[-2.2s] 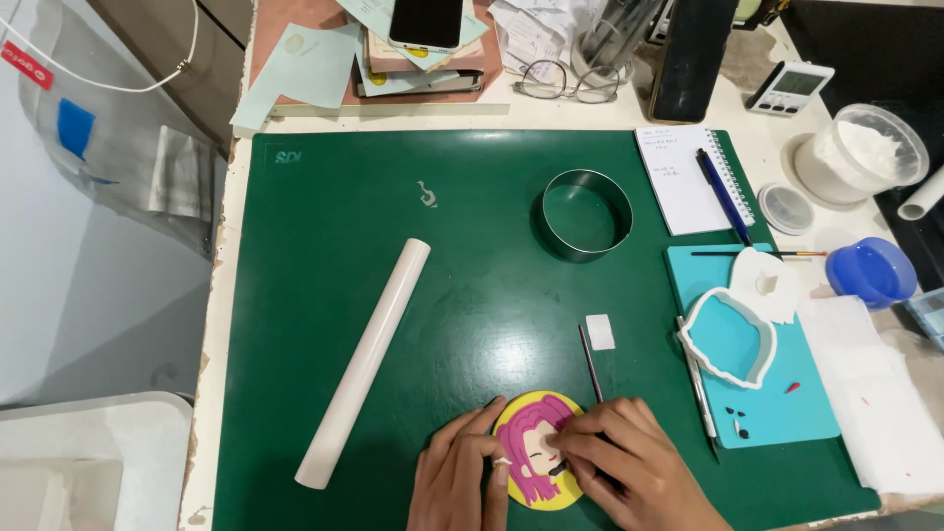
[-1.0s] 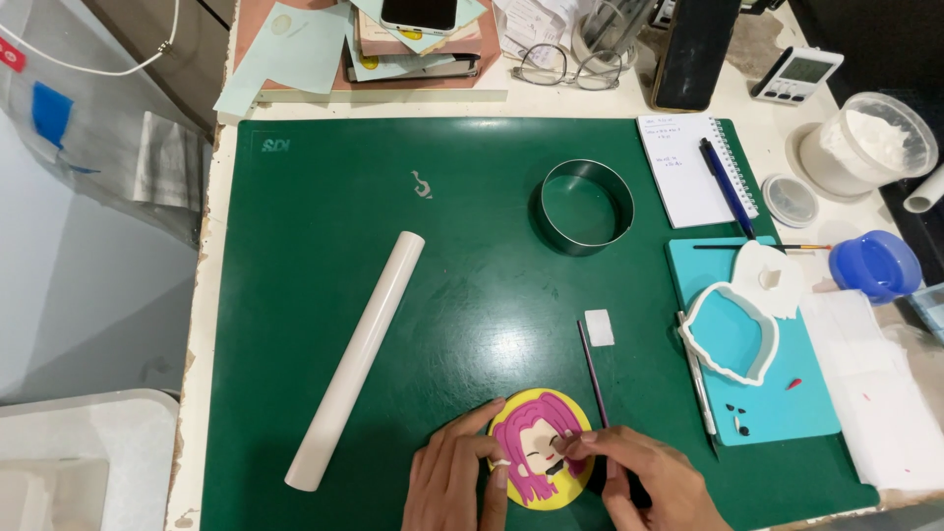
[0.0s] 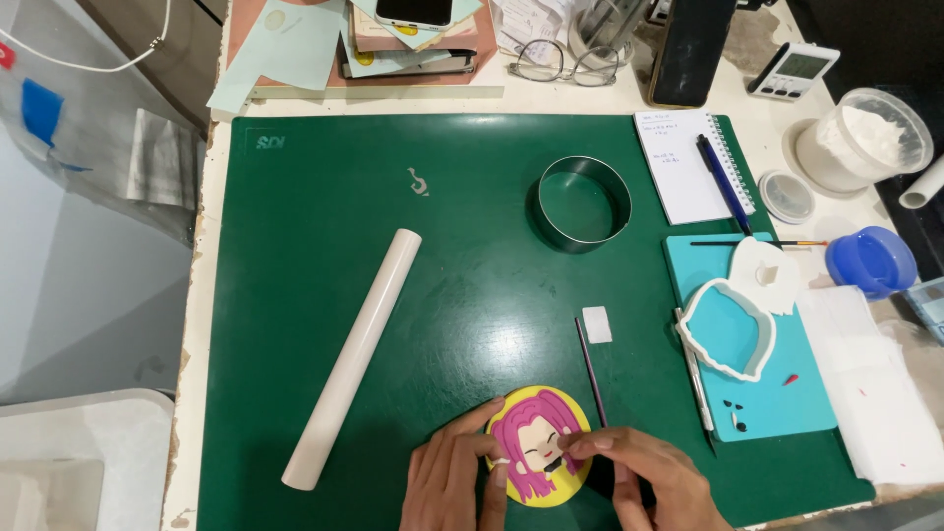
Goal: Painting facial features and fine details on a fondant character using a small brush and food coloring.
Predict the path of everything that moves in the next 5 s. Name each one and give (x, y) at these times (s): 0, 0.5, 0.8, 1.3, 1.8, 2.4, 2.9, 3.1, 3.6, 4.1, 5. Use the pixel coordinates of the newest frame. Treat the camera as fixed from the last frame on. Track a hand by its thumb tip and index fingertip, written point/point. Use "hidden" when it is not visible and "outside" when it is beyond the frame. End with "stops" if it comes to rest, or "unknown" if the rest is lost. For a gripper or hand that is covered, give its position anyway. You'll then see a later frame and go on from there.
small white fondant piece: (500, 460) (501, 463) (510, 468) (525, 481) (527, 483) (517, 471) (513, 470) (512, 469) (511, 469) (510, 468) (507, 462)
left hand: (508, 458)/(499, 457) (506, 459)/(501, 462) (514, 465)/(506, 457) (527, 485)/(521, 480) (530, 491)/(527, 481) (518, 483)/(515, 473) (515, 481)/(510, 470) (514, 481)/(509, 469) (509, 479)/(505, 467) (506, 477)/(506, 468) (511, 469)/(504, 457)
right hand: (610, 462)/(580, 445) (632, 461)/(614, 433) (598, 473)/(581, 442) (537, 522)/(535, 486) (542, 504)/(540, 479) (560, 487)/(562, 465) (564, 480)/(564, 450) (563, 480)/(563, 448) (546, 482)/(536, 460) (543, 478)/(527, 459) (571, 490)/(549, 452)

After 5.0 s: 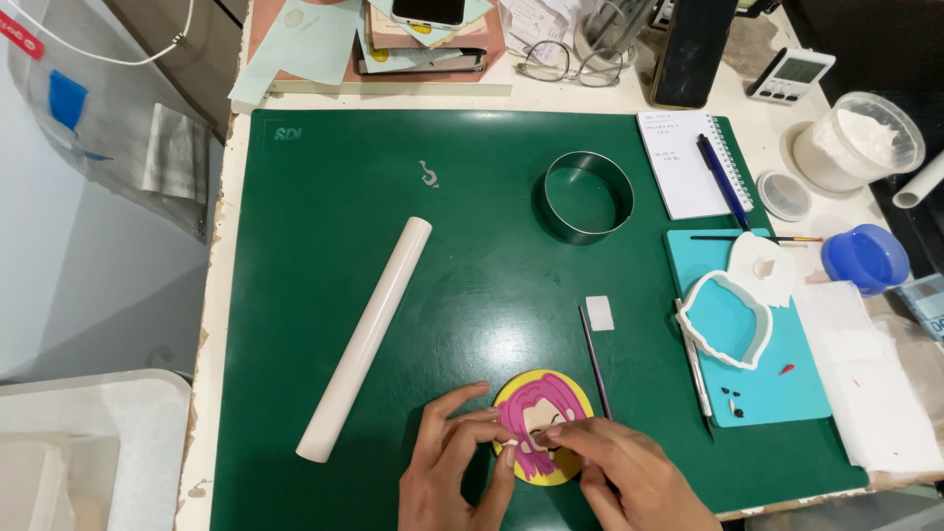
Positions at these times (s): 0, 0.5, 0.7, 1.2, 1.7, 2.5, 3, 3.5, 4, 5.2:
small white fondant piece: (510, 442) (510, 442) (510, 442) (512, 443) (511, 442) (521, 448) (593, 440) (658, 392) stops
small black fondant piece: (737, 412) (737, 412) (737, 412) (737, 412) (737, 412) (737, 412) (737, 412) (744, 412) (729, 425) (551, 476)
left hand: (515, 442)/(509, 433) (512, 441)/(511, 434) (512, 442)/(510, 435) (515, 442)/(509, 435) (515, 442)/(508, 432) (528, 456)/(519, 435) (543, 475)/(537, 431) (560, 486)/(527, 393) (578, 499)/(543, 412) (550, 485)/(543, 475)
right hand: (572, 467)/(552, 430) (568, 469)/(546, 435) (559, 485)/(546, 436) (571, 477)/(548, 439) (568, 474)/(546, 436) (572, 481)/(560, 437) (602, 456)/(600, 434) (765, 422)/(757, 401) (743, 433)/(737, 421) (571, 499)/(572, 464)

